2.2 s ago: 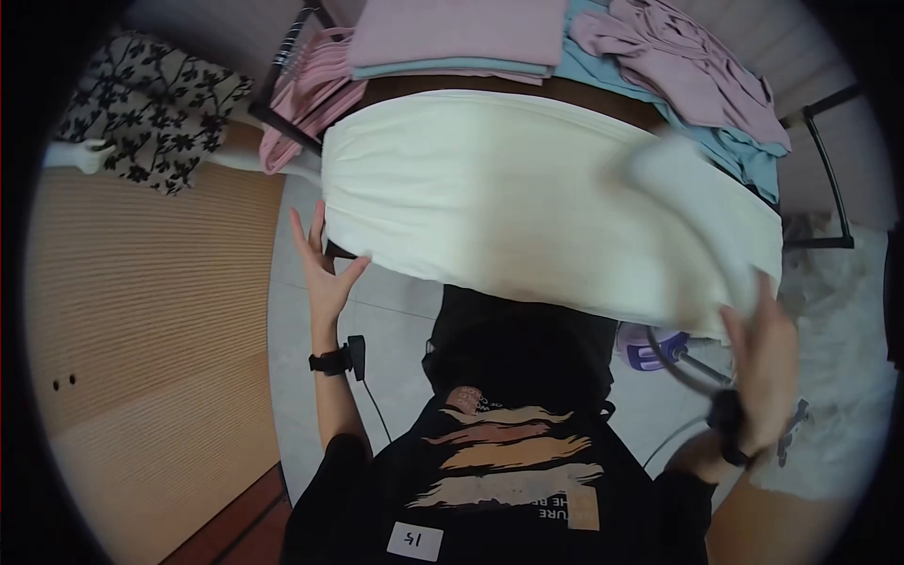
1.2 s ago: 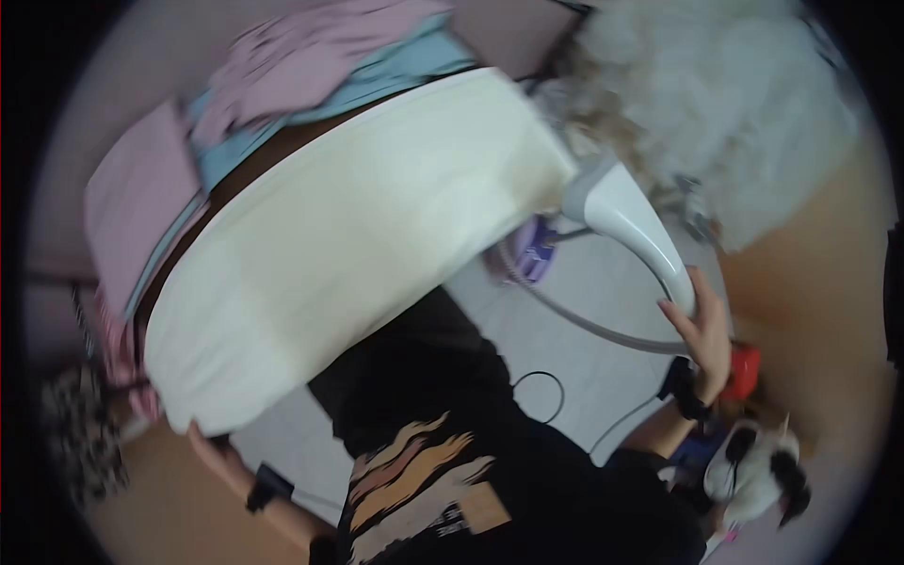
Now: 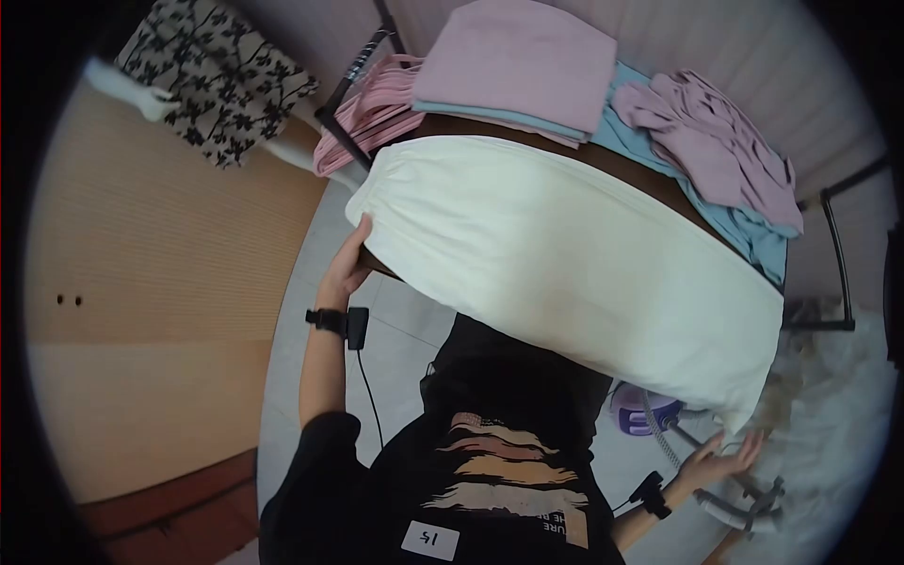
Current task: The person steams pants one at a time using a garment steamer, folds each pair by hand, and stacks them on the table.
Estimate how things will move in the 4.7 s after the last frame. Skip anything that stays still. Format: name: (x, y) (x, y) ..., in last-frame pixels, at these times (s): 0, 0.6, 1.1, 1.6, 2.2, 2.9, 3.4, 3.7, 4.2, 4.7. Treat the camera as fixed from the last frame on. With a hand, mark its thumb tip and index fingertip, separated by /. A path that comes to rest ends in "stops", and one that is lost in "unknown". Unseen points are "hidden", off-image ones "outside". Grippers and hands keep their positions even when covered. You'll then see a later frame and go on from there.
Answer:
cream white pants: (579, 261) (564, 251) (564, 278) (570, 280) (544, 272) (481, 257) (515, 259) (496, 262) (666, 281) (634, 306)
left hand: (364, 213)/(381, 214) (379, 185)/(402, 177) (264, 226)/(281, 215) (242, 228)/(260, 215) (244, 221)/(264, 214) (245, 222)/(268, 210) (240, 228)/(263, 214) (241, 208)/(258, 191) (686, 308)/(691, 242) (562, 209)/(579, 180)
right hand: (733, 433)/(757, 435) (726, 339)/(743, 309) (712, 329)/(730, 292) (760, 311)/(766, 298) (713, 274)/(719, 261) (608, 214)/(613, 215) (679, 308)/(696, 271) (722, 348)/(743, 321) (787, 369)/(770, 333) (733, 342)/(752, 324)

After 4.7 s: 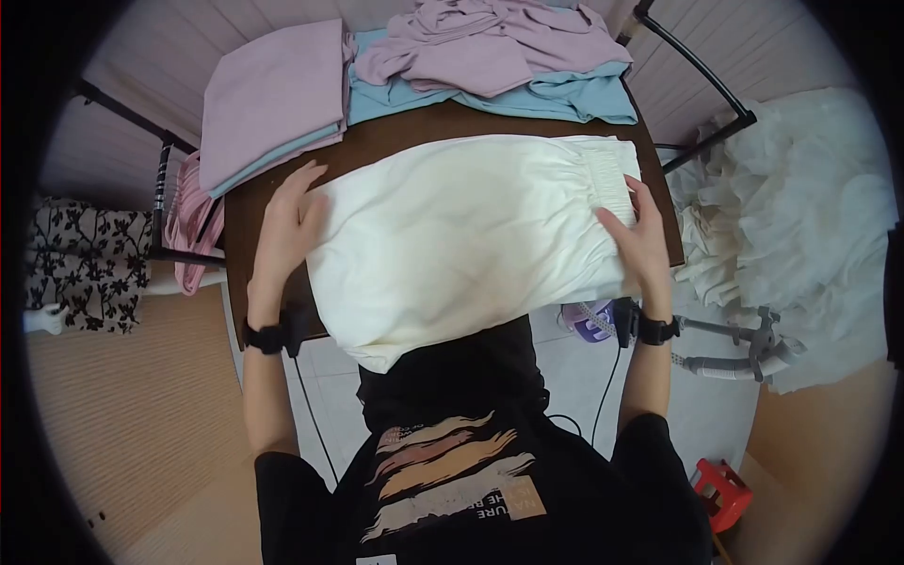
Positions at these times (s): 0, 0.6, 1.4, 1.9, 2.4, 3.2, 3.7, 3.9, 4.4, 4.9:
cream white pants: (466, 240) (494, 225) (521, 179) (474, 187) (483, 188) stops
left hand: (329, 208)/(329, 173) (353, 175)/(345, 171) (374, 300)/(369, 290) (372, 300)/(366, 301) (403, 267)/(403, 233) stops
right hand: (600, 208)/(614, 177) (651, 202)/(664, 182) (628, 41)/outside (615, 222)/(621, 213) (568, 272)/(584, 263) (594, 299)/(598, 279) (601, 308)/(599, 295) (576, 321)/(583, 306) (588, 325)/(590, 318) (571, 326)/(583, 314)

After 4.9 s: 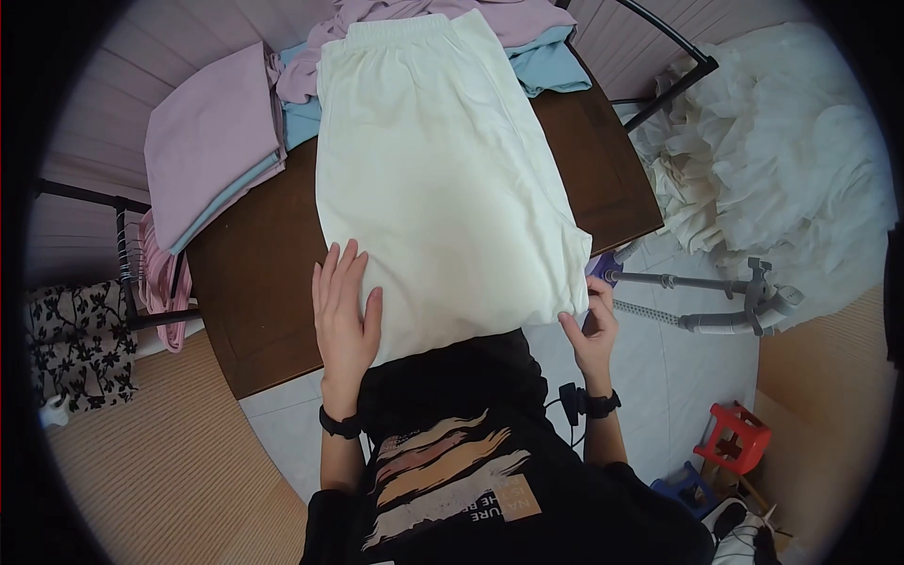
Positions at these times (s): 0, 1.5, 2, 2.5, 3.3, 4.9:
right hand: (557, 314)/(567, 300) (576, 301)/(577, 278) (579, 274)/(555, 263) (567, 297)/(556, 278) (558, 307)/(573, 299) (581, 291)/(573, 268)

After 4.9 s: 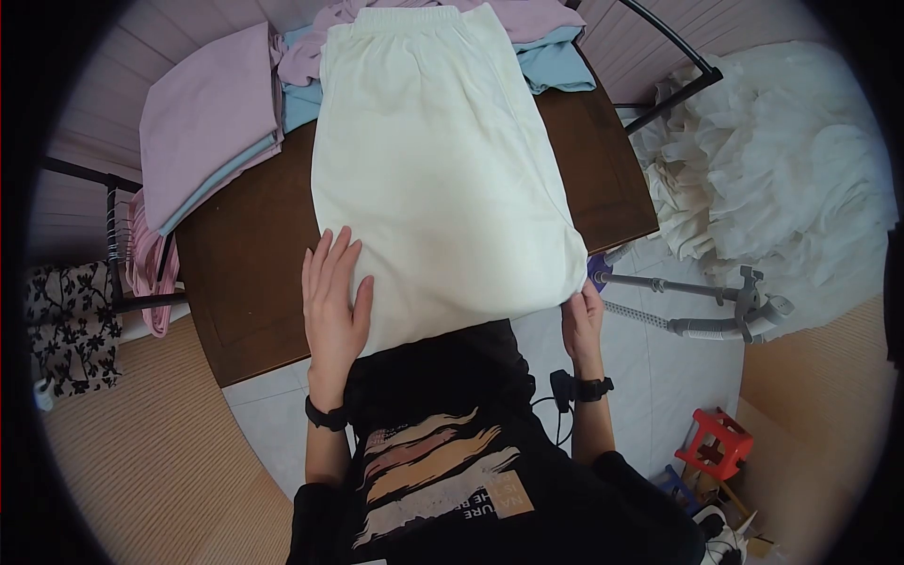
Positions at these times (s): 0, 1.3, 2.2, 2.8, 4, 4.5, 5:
cream white pants: (435, 177) (438, 177) (438, 177) (437, 193) (438, 192) (429, 199) (430, 202)
right hand: (574, 290)/(567, 266) (565, 304)/(565, 288) (551, 313)/(567, 274) (571, 308)/(562, 291) (573, 112)/(578, 96) (584, 263)/(578, 260) (549, 275)/(559, 267)

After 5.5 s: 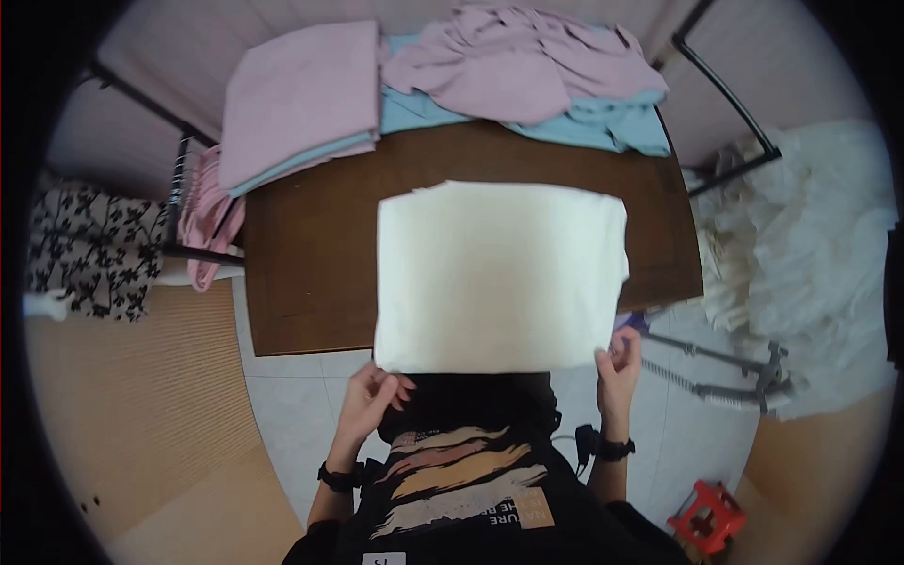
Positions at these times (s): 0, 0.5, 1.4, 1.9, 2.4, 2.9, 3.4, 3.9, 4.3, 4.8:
cream white pants: (497, 275) (474, 324) (288, 89) (303, 90) stops
pink pants: (516, 64) (516, 64) (516, 64) (516, 64) (516, 64) (516, 64) (506, 59) (457, 49) (445, 141) (454, 148)
left hand: (391, 370)/(399, 366) (337, 369)/(355, 360) (212, 160)/(199, 155) (292, 83)/(269, 59) (293, 87)/(269, 61) (413, 294)/(397, 249) (421, 293)/(406, 255) (420, 294)/(404, 260) (422, 295)/(405, 259) (374, 231)/(357, 191)
right hand: (590, 350)/(594, 338) (608, 368)/(591, 335) (341, 85)/(361, 52) (296, 82)/(292, 52) (333, 135)/(331, 91) (582, 128)/(583, 92) (514, 32)/(491, 7) (493, 81)/(471, 57) (485, 275)/(463, 245) (437, 182)/(412, 169)

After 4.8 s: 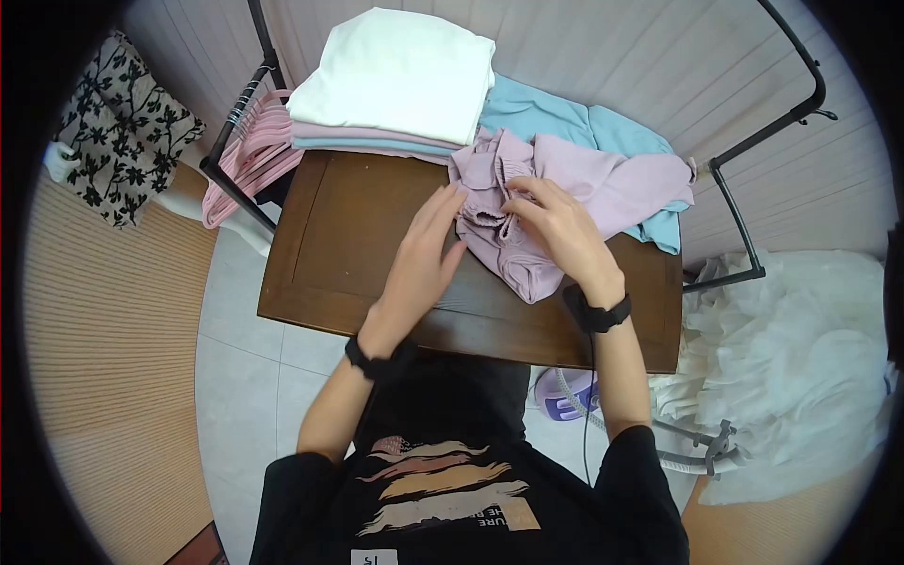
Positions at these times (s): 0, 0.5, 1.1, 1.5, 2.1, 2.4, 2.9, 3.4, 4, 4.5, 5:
pink pants: (551, 201) (556, 214) (556, 226) (551, 230) (464, 264) (458, 264) (440, 317) (399, 367) (395, 363) (515, 449) (544, 288)
left hand: (459, 240)/(463, 200) (484, 226)/(483, 217) (498, 328)/(491, 288) (434, 301)/(421, 252) (323, 300)/(296, 260) (303, 323)/(259, 276) (261, 439)/(246, 410) (153, 410)/(145, 394) (137, 433)/(117, 396) (228, 447)/(199, 388) (318, 258)/(313, 231)
right hand: (527, 221)/(512, 202) (538, 254)/(549, 241) (505, 320)/(506, 307) (517, 310)/(525, 280) (491, 309)/(481, 271) (481, 317)/(466, 280) (424, 353)/(406, 324) (503, 410)/(494, 387) (476, 360)/(464, 350) (827, 366)/(837, 351) (726, 255)/(739, 224)

